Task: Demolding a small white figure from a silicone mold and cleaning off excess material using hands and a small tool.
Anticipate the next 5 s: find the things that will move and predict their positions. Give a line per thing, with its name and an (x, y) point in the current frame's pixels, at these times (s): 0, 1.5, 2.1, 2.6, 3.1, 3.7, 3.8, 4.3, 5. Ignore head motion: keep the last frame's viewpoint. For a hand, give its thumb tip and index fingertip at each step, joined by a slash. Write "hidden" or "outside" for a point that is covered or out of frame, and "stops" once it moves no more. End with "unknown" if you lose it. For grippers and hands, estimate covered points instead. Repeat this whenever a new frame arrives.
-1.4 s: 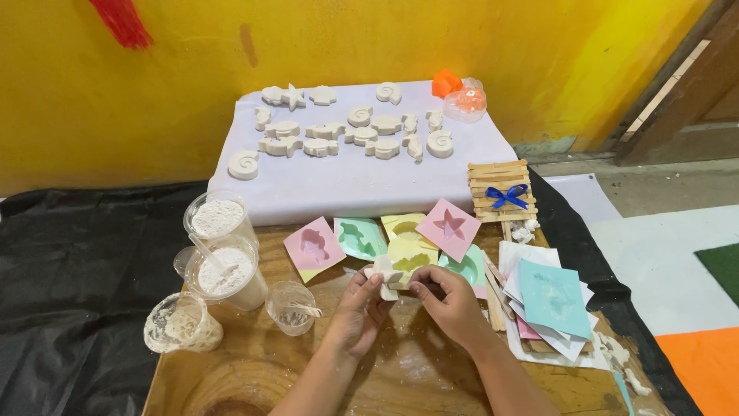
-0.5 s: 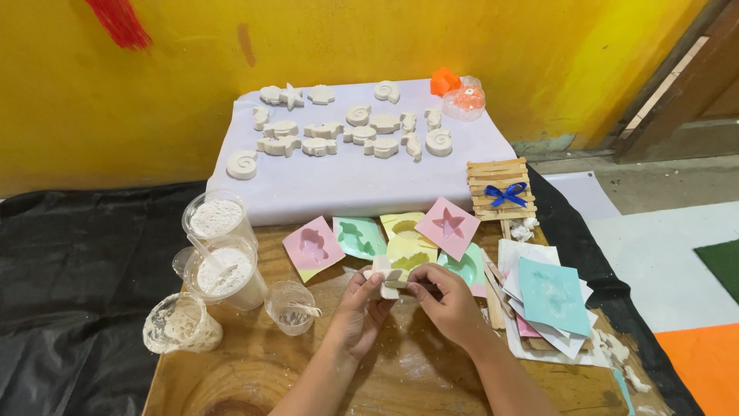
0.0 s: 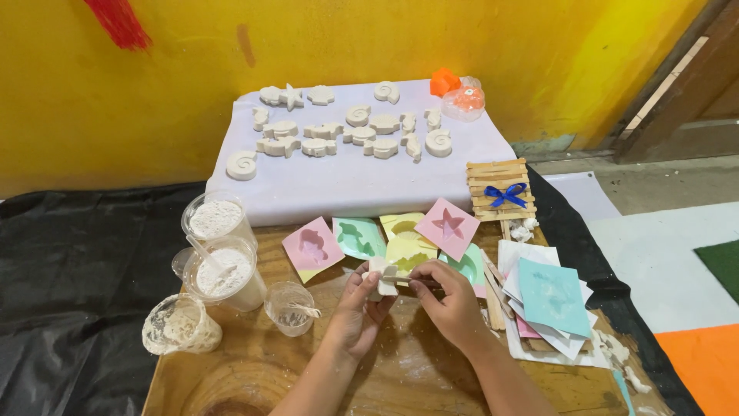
small wooden craft stick: (401, 280) (409, 285) (409, 294) (409, 297) (408, 297) (408, 292) (408, 295) (409, 293) (407, 299)
right hand: (410, 283)/(409, 282) (421, 286)/(417, 287) (416, 289)/(414, 294) stops

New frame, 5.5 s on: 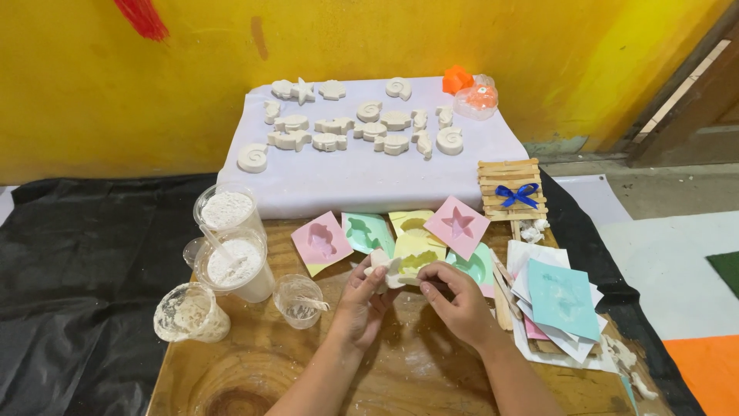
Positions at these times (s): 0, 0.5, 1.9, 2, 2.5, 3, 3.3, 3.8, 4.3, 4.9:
left hand: (384, 270)/(381, 254) (394, 274)/(388, 257) (392, 274)/(395, 265) (392, 274)/(396, 263) (392, 275)/(399, 266) stops
right hand: (423, 284)/(417, 283) (403, 299)/(410, 282) (421, 279)/(418, 283) (421, 280)/(418, 286) (420, 282)/(415, 287) (421, 282)/(418, 293) (421, 284)/(416, 295) (425, 284)/(424, 296) stops

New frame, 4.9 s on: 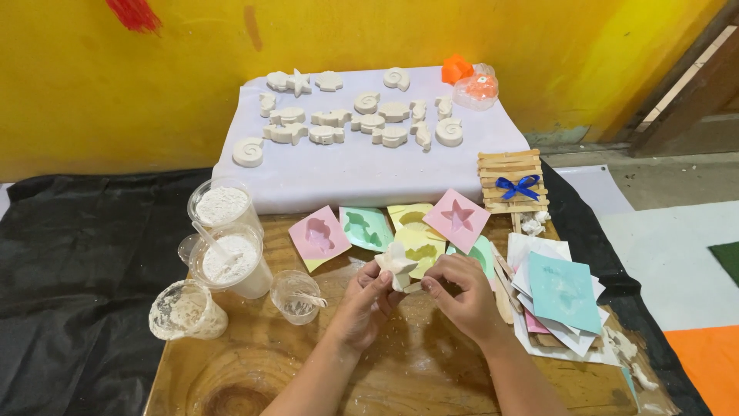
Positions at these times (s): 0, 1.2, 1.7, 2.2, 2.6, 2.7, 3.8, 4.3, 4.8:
small wooden craft stick: (416, 287) (417, 280) (413, 283) (420, 282) (438, 277) (441, 276) (412, 278) (410, 283) (411, 285)
right hand: (423, 278)/(426, 289) (425, 274)/(424, 286) (421, 280)/(424, 287) (407, 285)/(416, 275) (430, 279)/(422, 265) (435, 275)/(423, 264) (422, 272)/(424, 289) (419, 276)/(418, 291) (419, 279)/(419, 292)

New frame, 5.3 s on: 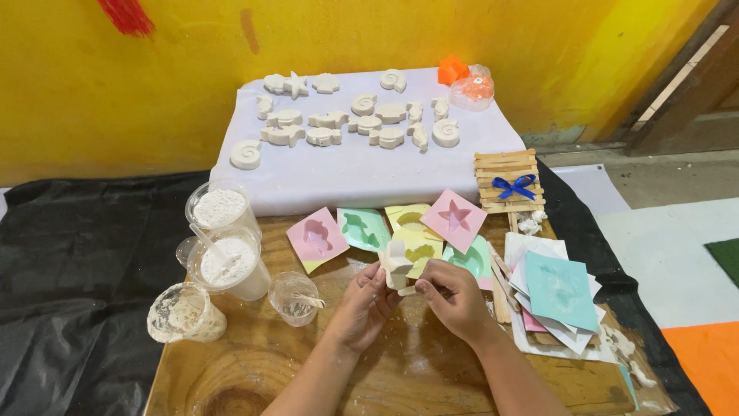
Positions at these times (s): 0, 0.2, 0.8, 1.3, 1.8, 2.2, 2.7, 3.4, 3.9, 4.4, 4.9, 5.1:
white plaster starfish: (396, 263) (396, 264) (397, 265) (399, 266) (400, 267) (400, 267) (402, 268) (400, 269) (411, 276) (418, 271) (433, 261) (419, 270)
small wooden craft stick: (409, 290) (409, 288) (406, 291) (406, 294) (407, 294) (410, 288) (414, 277) (415, 280) (451, 253) (463, 246) (479, 241) (462, 247)
left hand: (387, 272)/(400, 260) (388, 272)/(400, 262) (388, 273)/(403, 262) (390, 274)/(402, 263) (389, 275)/(404, 266) (391, 275)/(405, 265) (394, 276)/(409, 260) (392, 275)/(404, 259) (410, 287)/(402, 262) (397, 278)/(411, 262) (395, 277)/(396, 256) (411, 288)/(404, 261)
right hand: (416, 282)/(420, 297) (417, 282)/(421, 297) (415, 283)/(418, 297) (415, 284)/(417, 299) (415, 285)/(420, 301) (416, 282)/(418, 296) (417, 281)/(420, 294) (419, 275)/(423, 290) (423, 281)/(436, 272) (428, 275)/(452, 266) (442, 266)/(463, 257) (430, 274)/(452, 264)

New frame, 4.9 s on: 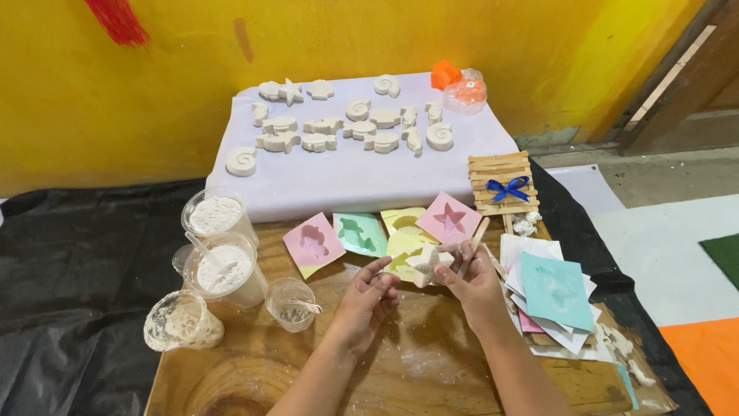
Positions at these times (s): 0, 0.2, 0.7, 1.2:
white plaster starfish: (428, 265) (415, 273) (417, 275) (406, 278)
small wooden craft stick: (473, 244) (457, 250) (458, 248) (452, 255)
left hand: (392, 281)/(392, 260) (407, 292)/(400, 265) (391, 279)/(398, 276) (409, 292)/(403, 269)
right hand: (437, 269)/(458, 260) (426, 277)/(447, 266) (426, 278)/(447, 267) (416, 287)/(445, 274)

